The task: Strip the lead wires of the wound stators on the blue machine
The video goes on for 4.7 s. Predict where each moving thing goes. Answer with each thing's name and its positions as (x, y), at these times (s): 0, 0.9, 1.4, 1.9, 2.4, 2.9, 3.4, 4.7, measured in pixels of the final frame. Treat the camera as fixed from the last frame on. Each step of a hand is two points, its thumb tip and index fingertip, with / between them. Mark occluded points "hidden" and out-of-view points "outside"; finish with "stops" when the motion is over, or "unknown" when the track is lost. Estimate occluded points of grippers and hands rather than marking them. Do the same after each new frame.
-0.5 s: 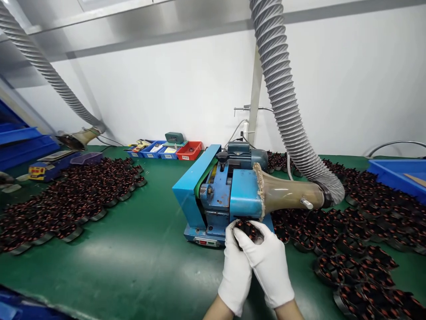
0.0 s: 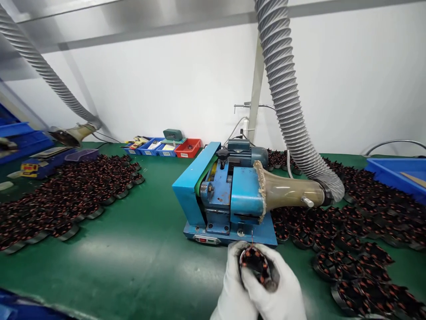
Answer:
black stator with copper windings: (256, 266) (242, 290) (247, 311) (250, 296) (249, 235) (244, 276) (240, 289) (243, 268)
right hand: (244, 259)/(250, 243) (278, 319)/(276, 278) (302, 263)/(294, 249) (292, 245)/(285, 234) (241, 230)/(242, 221) (251, 273)/(250, 257) (258, 288)/(262, 289) (263, 254)/(260, 236)

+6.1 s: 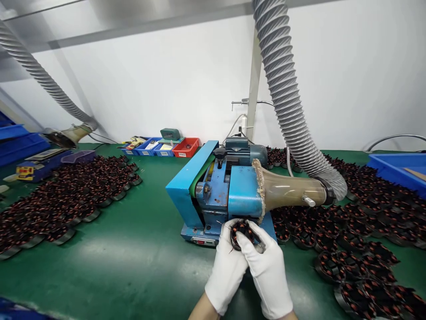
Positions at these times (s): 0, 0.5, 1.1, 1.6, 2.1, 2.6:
black stator with copper windings: (243, 236) (226, 279) hidden hidden hidden hidden
black stator with copper windings: (282, 233) (282, 233) (284, 244) (259, 314) outside (247, 234)
left hand: (252, 243)/(242, 226) (239, 283)/(226, 254) (153, 255)/(144, 247) outside/(265, 283) outside/(260, 289) (246, 239)/(237, 224)
right hand: (239, 235)/(241, 225) (257, 276)/(245, 264) (282, 248)/(280, 241) outside/(275, 284) (296, 257)/(286, 268) (232, 230)/(237, 227)

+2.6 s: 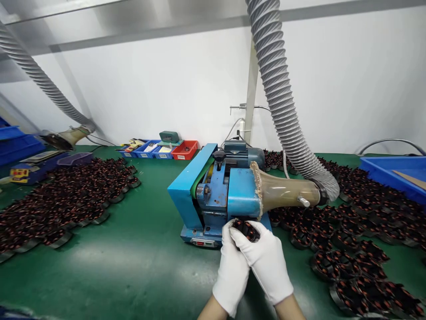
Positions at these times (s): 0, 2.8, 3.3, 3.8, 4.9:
black stator with copper windings: (246, 233) hidden (239, 296) (232, 297) hidden
right hand: (232, 228)/(236, 226) (264, 288)/(254, 253) (244, 289)/(243, 269) (253, 304)/(242, 272) (277, 272)/(272, 278)

